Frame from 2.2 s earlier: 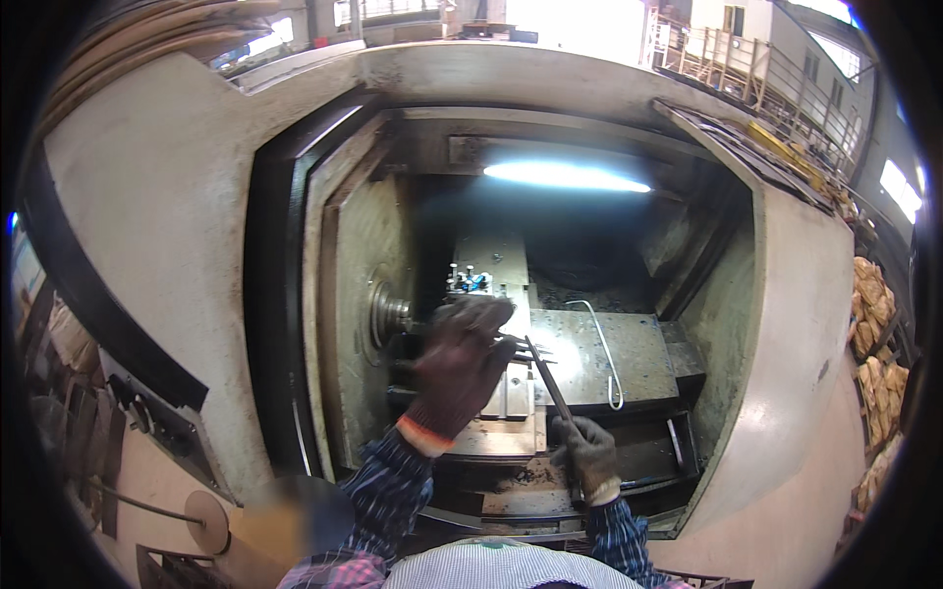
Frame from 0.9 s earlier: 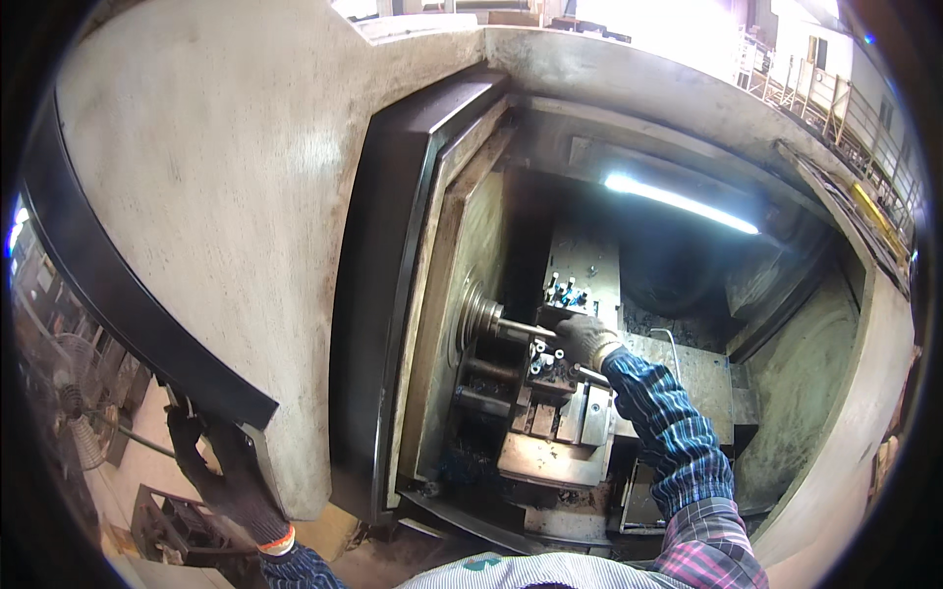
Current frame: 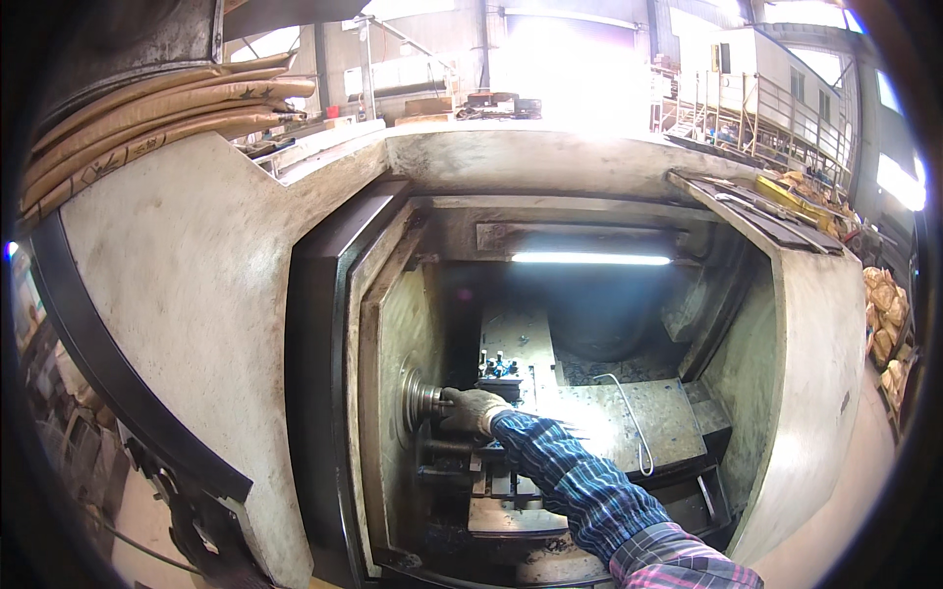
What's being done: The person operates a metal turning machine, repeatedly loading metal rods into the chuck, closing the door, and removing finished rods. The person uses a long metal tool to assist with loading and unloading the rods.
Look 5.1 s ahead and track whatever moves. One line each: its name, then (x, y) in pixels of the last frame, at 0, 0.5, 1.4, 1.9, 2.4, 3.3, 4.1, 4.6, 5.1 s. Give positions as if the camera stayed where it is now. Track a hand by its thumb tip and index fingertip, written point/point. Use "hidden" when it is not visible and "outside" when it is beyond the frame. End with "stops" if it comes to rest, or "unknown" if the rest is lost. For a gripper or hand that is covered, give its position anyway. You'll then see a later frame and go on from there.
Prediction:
left hand: (204, 515)/(185, 498) (217, 520)/(199, 512) (445, 550)/(430, 521) (620, 546)/(624, 519) (754, 506)/(770, 484) (763, 501)/(770, 480) unknown
right hand: (444, 425)/(448, 397) (430, 402)/(452, 369) (496, 491)/(517, 442) outside outside outside unknown

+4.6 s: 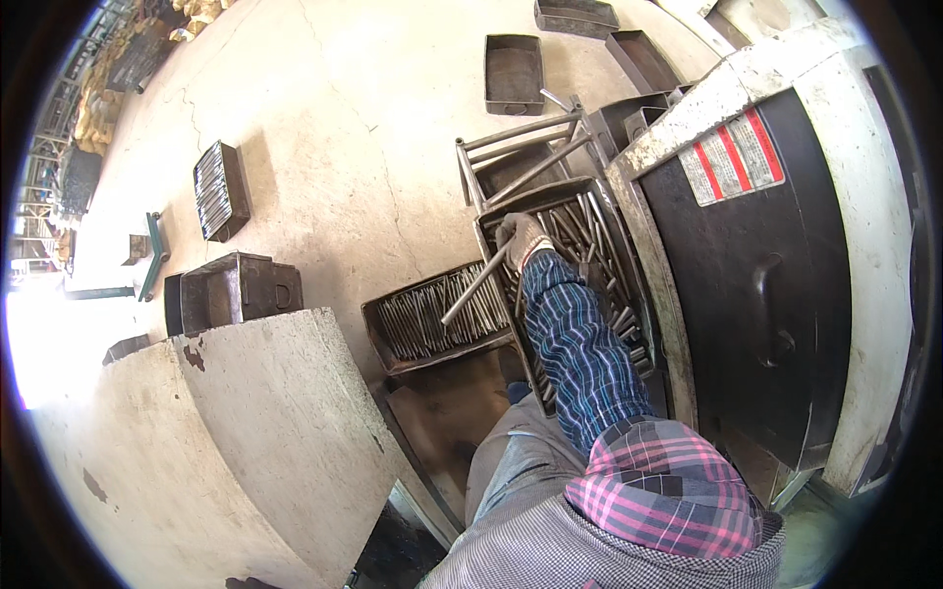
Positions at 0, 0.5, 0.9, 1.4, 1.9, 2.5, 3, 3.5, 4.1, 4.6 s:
steel rod blank: (477, 283) (486, 297) (581, 397) (622, 456) (670, 534) (731, 534) hidden hidden (849, 434) (837, 416)
shiny steel rod: hidden hidden (547, 285) (610, 401) (699, 489) (805, 478) (800, 435) stops
right hand: (510, 220)/(506, 227) (516, 218)/(510, 221) (536, 338)/(534, 337) (594, 470)/(598, 452) (647, 533)/(658, 521) (764, 499)/(768, 490) (786, 441)/(778, 442) (852, 469)/(855, 460) (856, 421)/(858, 411) (828, 408)/(829, 399)

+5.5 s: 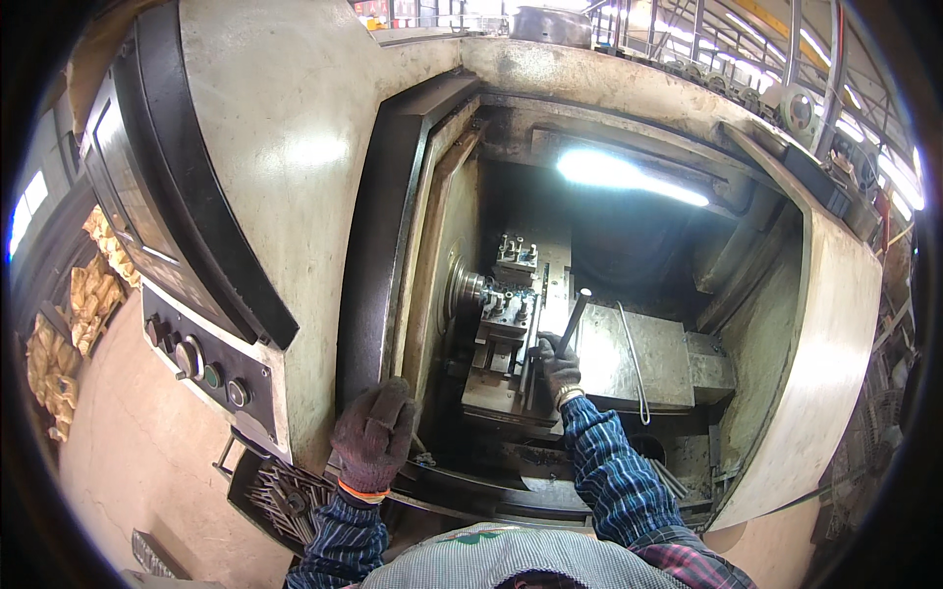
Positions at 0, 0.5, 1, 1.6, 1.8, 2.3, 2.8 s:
steel rod blank: (570, 328) (571, 325) (567, 324) (588, 328) (594, 326) (586, 341) (575, 337)
machined steel rod: (487, 294) (487, 294) (487, 294) (487, 294) (487, 294) (484, 304) (548, 288)
left hand: (404, 403)/(402, 387) (407, 405)/(401, 388) (405, 406)/(402, 388) (573, 390)/(564, 360) (605, 353)/(593, 320) (475, 294)/(466, 275) (582, 285)/(572, 289)
right hand: (540, 340)/(538, 334) (538, 339)/(538, 334) (537, 340)/(535, 335) (561, 345)/(556, 338) (564, 350)/(562, 337) (563, 361)/(562, 352) (561, 362)/(561, 345)

